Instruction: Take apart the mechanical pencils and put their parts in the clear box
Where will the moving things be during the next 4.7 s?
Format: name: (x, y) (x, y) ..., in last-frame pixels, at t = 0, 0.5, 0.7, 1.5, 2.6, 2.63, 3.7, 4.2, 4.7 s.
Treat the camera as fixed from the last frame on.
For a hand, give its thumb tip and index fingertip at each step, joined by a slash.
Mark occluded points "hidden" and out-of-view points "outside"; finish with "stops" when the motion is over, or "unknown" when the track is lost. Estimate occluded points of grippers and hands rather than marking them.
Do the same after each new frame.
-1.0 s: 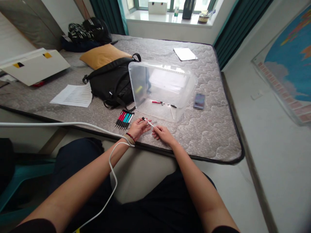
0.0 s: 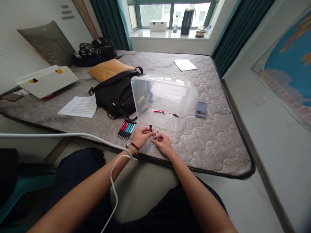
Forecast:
white mechanical pencil (barrel): (152, 131) (151, 129) (149, 129) (147, 133) (148, 139) (148, 139) (150, 143) stops
left hand: (157, 133)/(154, 132) (155, 128)/(152, 127) (153, 129)/(150, 129) (151, 131)/(147, 131) (152, 141)/(150, 140) (152, 141)/(151, 140) (153, 144)/(153, 145) (154, 145)/(152, 149) (153, 145)/(151, 150)
right hand: (152, 140)/(155, 139) (158, 134)/(158, 134) (160, 132)/(156, 136) (156, 136)/(155, 135) (154, 139)/(154, 140) (154, 139)/(153, 140) (157, 138)/(157, 145) (155, 140)/(157, 147) (154, 139)/(158, 149)

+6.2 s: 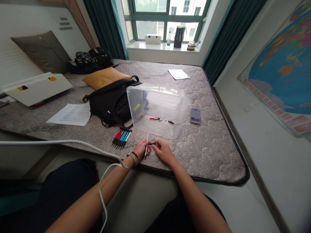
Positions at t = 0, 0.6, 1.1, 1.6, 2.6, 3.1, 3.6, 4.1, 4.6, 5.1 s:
black pencil grip: (152, 143) (154, 141) (167, 132) (145, 120) stops
thin white lead tube: (148, 137) (148, 138) (148, 138) (149, 143) (146, 137) (152, 143) (158, 134) (155, 123) stops
left hand: (150, 140)/(150, 143) (150, 141)/(151, 144) (149, 141)/(150, 144) (149, 145)/(148, 149) (147, 141)/(149, 144) (153, 146)/(153, 149) (150, 144)/(152, 144) (146, 140)/(149, 140) (145, 144)/(147, 140) (147, 145)/(146, 139)
right hand: (153, 146)/(152, 145) (157, 143)/(156, 142) (168, 135)/(167, 138) (150, 146)/(148, 146) (164, 137)/(165, 135) (153, 143)/(152, 145) (161, 138)/(163, 141) (159, 140)/(163, 138) (154, 143)/(159, 146) (146, 152)/(149, 152)

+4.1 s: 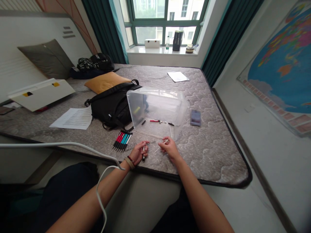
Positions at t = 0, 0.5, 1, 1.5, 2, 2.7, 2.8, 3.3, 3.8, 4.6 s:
white mechanical pencil (barrel): (144, 153) (144, 152) (146, 151) (149, 146) (151, 146) (165, 123) stops
left hand: (146, 143)/(149, 142) (145, 147)/(148, 142) (148, 148)/(147, 141) (148, 148)/(147, 143) (147, 141)/(153, 144) (149, 147)/(149, 141) (151, 148)/(150, 141) (155, 152)/(157, 143) (156, 152)/(159, 151) (154, 144)/(157, 150)
right hand: (159, 142)/(163, 140) (155, 145)/(159, 148) (147, 154)/(150, 155) (154, 147)/(155, 147) (158, 142)/(157, 143) (161, 140)/(161, 141) (155, 146)/(155, 146) (154, 153)/(152, 152) (156, 154)/(155, 154) (157, 146)/(158, 147)

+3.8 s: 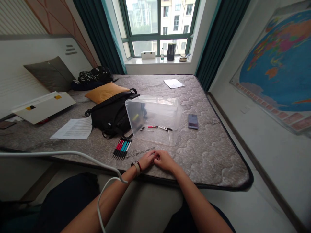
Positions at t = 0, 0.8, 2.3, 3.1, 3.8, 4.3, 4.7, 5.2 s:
white mechanical pencil with black grip: (127, 150) (127, 150) (127, 150) (127, 150) (130, 146) (132, 144) (140, 155) (144, 157)
left hand: (156, 157)/(158, 157) (154, 150)/(156, 155) (155, 147)/(157, 154) (138, 168)/(141, 168) (129, 148)/(131, 145) (130, 148)/(131, 145) (135, 160)/(139, 156) (144, 158)/(146, 160)
right hand: (155, 159)/(154, 160) (156, 151)/(157, 152) (158, 154)/(159, 156) (162, 166)/(160, 161) (166, 162)/(167, 165) (166, 162)/(167, 165) (166, 162)/(167, 165) (164, 159)/(166, 164)

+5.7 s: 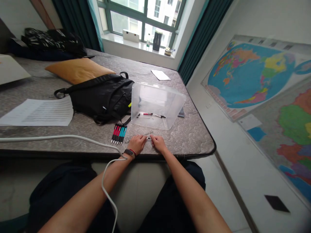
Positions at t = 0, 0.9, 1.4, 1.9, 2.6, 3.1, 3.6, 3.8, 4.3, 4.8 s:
white mechanical pencil with black grip: (147, 138) (148, 140) (148, 140) (147, 140) (148, 138) (147, 137) (149, 138) (149, 139) (134, 129) (140, 133)
left hand: (147, 140)/(147, 139) (148, 140)/(146, 141) (148, 141)/(146, 141) (147, 141)/(146, 138) (147, 140)/(147, 140) (145, 139)/(146, 138) (147, 141)/(148, 139) (146, 141)/(148, 140) (134, 134)/(138, 133) (141, 135)/(142, 130)
right hand: (151, 135)/(153, 144) (151, 136)/(152, 142) (151, 137)/(152, 141) (149, 138)/(152, 141) (153, 135)/(154, 141) (163, 132)/(162, 135) (153, 136)/(153, 142) (150, 138)/(151, 143) (152, 137)/(152, 141) (151, 132)/(148, 139)

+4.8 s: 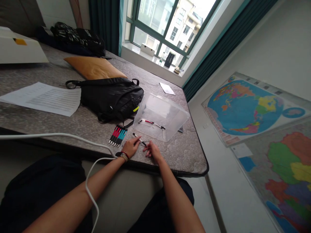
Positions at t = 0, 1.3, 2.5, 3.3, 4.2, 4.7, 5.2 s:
white mechanical pencil with black grip: (139, 139) (144, 147) (145, 146) (146, 145) (144, 145) stops
left hand: (140, 142)/(142, 137) (145, 149)/(144, 146) (144, 147)/(142, 149) (145, 147)/(143, 147) (143, 147)/(144, 145) (144, 148)/(142, 146) (145, 150)/(142, 146)
right hand: (150, 140)/(145, 147) (148, 143)/(149, 153) (147, 145)/(148, 151) stops

